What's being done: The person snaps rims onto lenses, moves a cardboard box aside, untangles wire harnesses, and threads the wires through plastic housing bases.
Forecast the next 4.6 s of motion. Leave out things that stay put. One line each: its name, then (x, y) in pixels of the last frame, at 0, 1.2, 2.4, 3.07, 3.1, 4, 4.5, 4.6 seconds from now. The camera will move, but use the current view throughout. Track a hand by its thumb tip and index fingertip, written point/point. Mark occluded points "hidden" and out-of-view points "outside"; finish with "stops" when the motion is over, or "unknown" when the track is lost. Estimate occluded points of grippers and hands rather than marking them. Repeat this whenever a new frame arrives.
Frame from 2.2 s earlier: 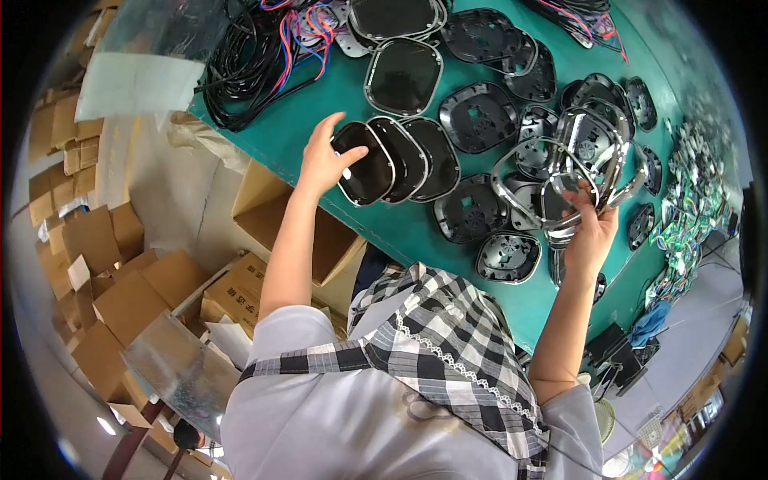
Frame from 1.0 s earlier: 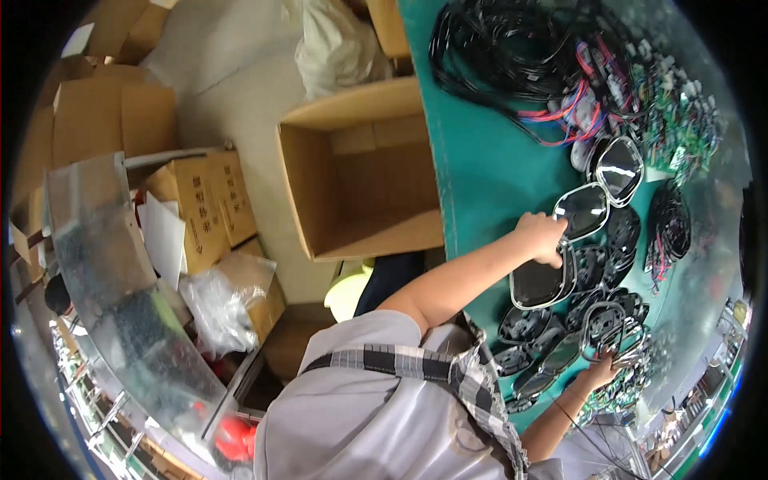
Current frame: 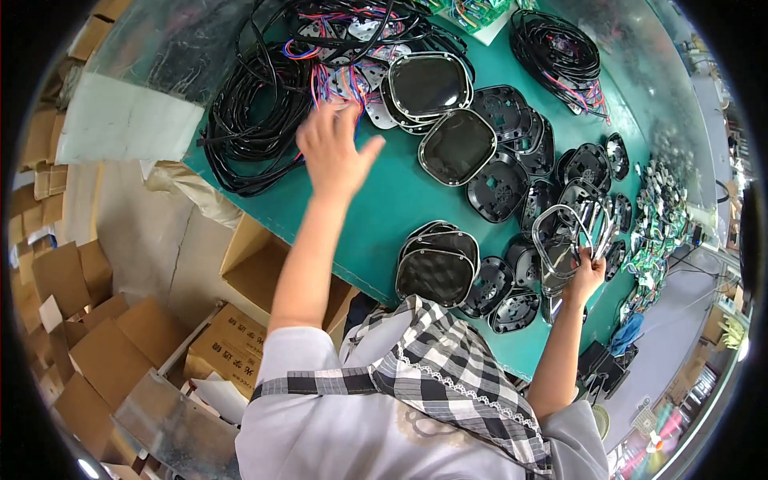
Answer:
stack of chrome-rimmed dark lenses: (426, 90) (426, 90) (444, 135) (400, 140) (401, 141) (437, 174) (482, 230) (483, 231)
chrome-rimmed dark lens: (457, 146) (457, 146) (457, 146) (457, 146) (457, 146) (450, 191) (492, 259) (491, 259)
bunch of chrome rims: (576, 238) (569, 250) (617, 315) (598, 286) stops
large wire harness bundle with LED boards: (288, 96) (294, 68) (310, 59) stops
left hand: (381, 145)/(359, 106) (257, 90)/(260, 58) (417, 150)/(401, 111) (368, 162)/(349, 129) (367, 163)/(348, 128) (410, 204)/(386, 169) (447, 247)/(449, 248) (442, 247)/(441, 249)
right hand: (588, 249)/(588, 254) (585, 261)/(584, 273) (609, 319)/(610, 324) (506, 240)/(516, 220) (462, 223)/(473, 199) (468, 189)/(470, 171) (498, 194)/(478, 174) (497, 194)/(479, 173)

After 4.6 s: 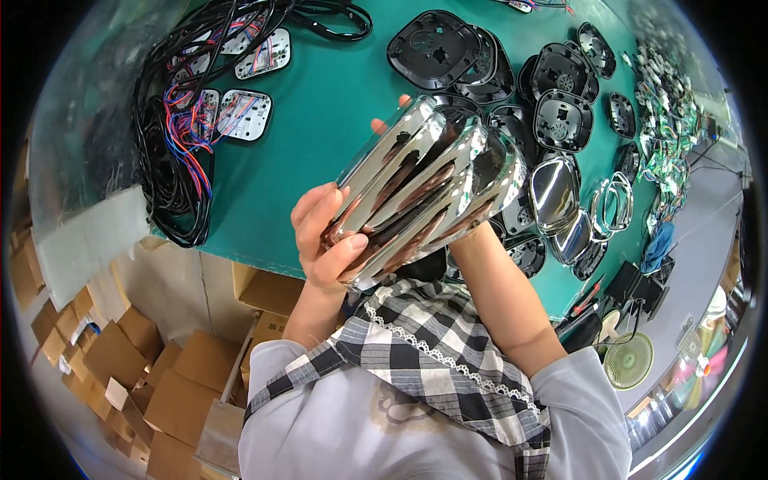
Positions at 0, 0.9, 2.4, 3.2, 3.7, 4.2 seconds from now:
stack of chrome-rimmed dark lenses: (422, 266) hidden (454, 282) (339, 216) (316, 173) hidden
stack of chrome-rimmed dark lenses: (418, 192) (293, 87) (329, 58) stops
chrome-rimmed dark lens: (446, 216) (302, 73) (335, 43) stops
left hand: (372, 226)/(357, 237) (254, 117)/(258, 99) (411, 294)/(418, 250) (282, 223)/(309, 204) (313, 129)/(295, 101) (465, 63)/(471, 39)
right hand: (441, 136)/(412, 121) (310, 83)/(340, 74) (494, 274)/(500, 257) (366, 200)/(365, 176) (313, 169)/(337, 138) (616, 226)/(620, 223)

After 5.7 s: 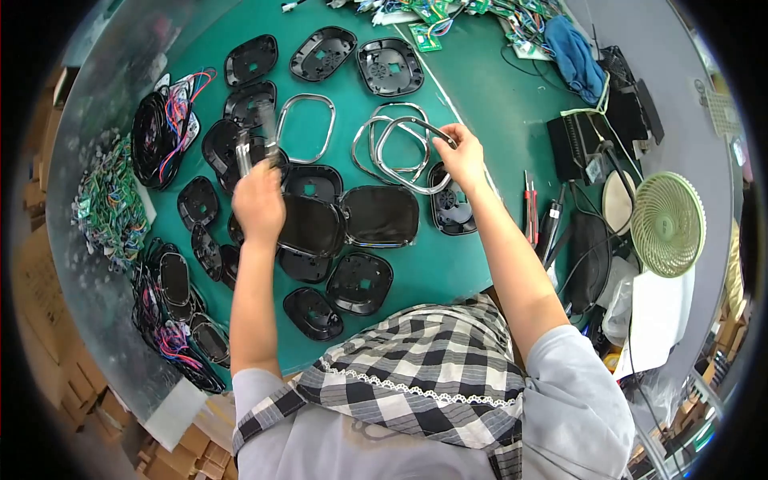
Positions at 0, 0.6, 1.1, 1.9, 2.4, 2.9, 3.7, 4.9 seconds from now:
bunch of chrome rims: (414, 154) (430, 142) (478, 133) (476, 137) (478, 136) (467, 135) (429, 159) (429, 159)
large wire harness bundle with LED boards: (162, 322) (162, 322) (162, 322) (162, 322) (162, 322) (162, 322) (162, 322) (161, 346)
coiled black wire harness: (164, 132) (164, 132) (164, 132) (176, 146) (153, 139) (86, 187) (103, 178) (143, 176)
chrome rim: (257, 142) (302, 126) (356, 135) stops
chrome rim: (306, 128) (306, 128) (349, 139) (365, 144) stops
left hand: (273, 172)/(270, 164) (332, 142)/(326, 127) (350, 162)/(338, 141) (211, 134)/(197, 135) (148, 119)/(154, 119) (41, 147)/(46, 142) (91, 170)/(97, 163) (195, 356)/(170, 364)
right hand: (436, 141)/(442, 131) (455, 135)/(456, 126) (497, 143)/(504, 137) (508, 149)/(513, 145) (511, 149)/(520, 142) (505, 148)/(512, 143) (508, 140)/(526, 128) (152, 132)/(150, 103)

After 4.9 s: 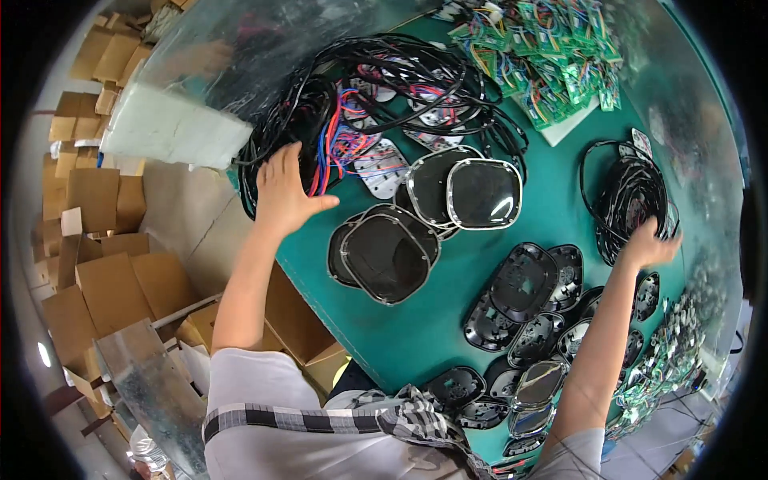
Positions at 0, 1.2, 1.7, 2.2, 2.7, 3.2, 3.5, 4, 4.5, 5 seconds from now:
large wire harness bundle with LED boards: (330, 120) (297, 65) (262, 54) (317, 88) (362, 99) (356, 139) stops
coiled black wire harness: (630, 198) (585, 224) stops
black plastic housing base: (484, 413) (484, 413) (484, 413) (484, 413) (484, 413) (484, 413) (484, 413) (436, 350) (437, 407) (432, 405)
chrome rim: hidden hidden hidden hidden hidden hidden hidden hidden (428, 349) (451, 353)
dark tinted lens: (540, 383) (540, 383) (540, 383) (540, 383) (540, 383) (540, 383) (503, 320) (474, 295) (477, 306) (477, 306)
left hand: (330, 199)/(297, 142) (196, 89)/(187, 42) (173, 51)/(161, 28) (282, 115)/(267, 78) (326, 151)/(305, 114) (442, 299)/(460, 267) (488, 296)/(490, 270) (450, 245)/(445, 239) (425, 336)/(436, 326) (457, 326)/(464, 319)
right hand: (655, 214)/(676, 222) outside outside (424, 18)/(417, 2) (610, 369)/(618, 363) (486, 412)/(503, 419) (496, 373)/(517, 389) (451, 375)/(455, 377) (435, 434)/(446, 435) (455, 413)/(460, 410)

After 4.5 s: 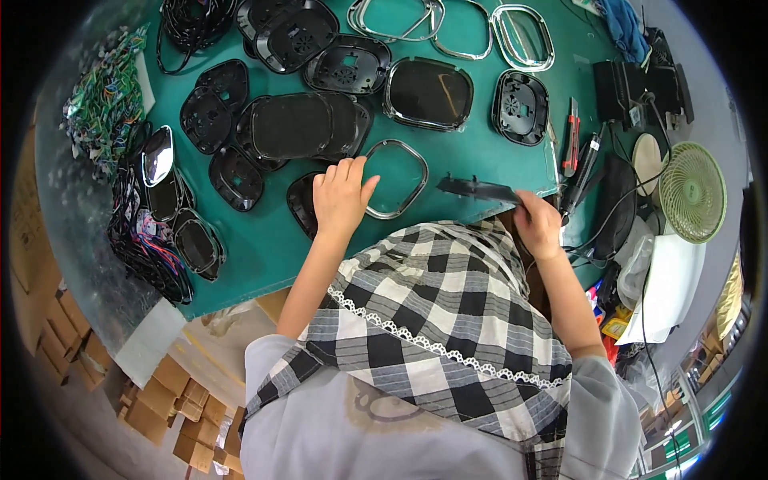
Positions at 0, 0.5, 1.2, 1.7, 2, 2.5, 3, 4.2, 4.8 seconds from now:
chrome rim: (391, 179) (399, 151) (414, 131) (379, 112) (406, 114) (392, 137) (350, 187) hidden (270, 223)
chrome rim: (396, 16) (396, 16) (396, 16) (396, 16) (396, 16) (396, 16) (396, 16) (394, 4) (382, 62)
dark tinted lens: (428, 94) (428, 94) (430, 97) (475, 120) (414, 125) (404, 142) (355, 184) hidden (270, 223)
dark tinted lens: hidden hidden hidden (411, 89) (411, 89) (411, 89) (411, 89) (440, 97) (448, 100)
left hand: (373, 178)/(362, 163) (350, 143)/(345, 132) (343, 125)/(352, 144) (338, 118)/(357, 138) (340, 127)/(365, 117) (374, 134)/(366, 149) (334, 186)/(328, 185) (409, 49)/(405, 39) (413, 89)/(394, 86)
right hand: (519, 205)/(522, 193) (503, 168)/(504, 160) (462, 99)/(476, 101) (511, 100)/(506, 108) (471, 104)/(471, 120) (443, 135)/(439, 122) (384, 169)/(391, 158) (485, 100)/(487, 102) (487, 102)/(491, 100)

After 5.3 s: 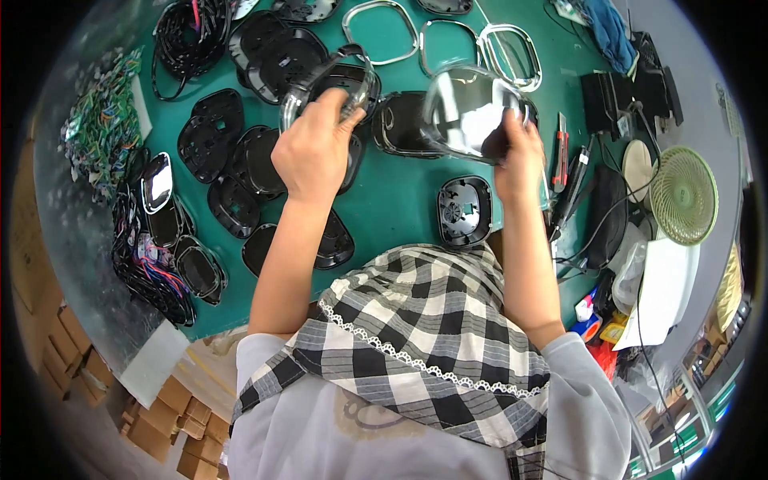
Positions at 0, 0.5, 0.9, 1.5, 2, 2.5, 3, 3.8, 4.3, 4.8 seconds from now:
chrome rim: (326, 94) (368, 153) (372, 158) (301, 221) (260, 252) (260, 252) (260, 252) (260, 252) hidden hidden
chrome rim: (380, 31) (380, 31) (380, 31) (380, 31) (380, 31) (380, 31) (446, 78) (402, 132) (309, 204) (272, 249)
dark tinted lens: (475, 115) (378, 155) (371, 159) (300, 223) (260, 252) (260, 252) (260, 252) (260, 252) hidden hidden
dark tinted lens: (270, 164) (270, 164) (270, 164) (270, 164) (270, 164) (386, 112) (495, 84) (399, 132) (309, 204) (272, 249)
dark tinted lens: (404, 124) (404, 124) (404, 124) (404, 124) (423, 126) (419, 126) (415, 125) (415, 125) (415, 125) (434, 123)
left hand: (363, 113)/(347, 97) (293, 140)/(338, 122) (348, 141)/(352, 146) (279, 219)/(279, 214) (261, 225)/(238, 223) (321, 93)/(338, 105) (395, 106)/(405, 102) (359, 121)/(366, 130) (274, 210)/(273, 206) (247, 241)/(221, 247)
right hand: (509, 109)/(496, 105) (449, 117)/(435, 113) (435, 124)/(441, 102) (367, 200)/(368, 184) (447, 116)/(457, 102) (418, 126)/(415, 120) (534, 81)/(517, 77) (445, 120)/(437, 99) (360, 195)/(358, 162) (473, 114)/(483, 121)

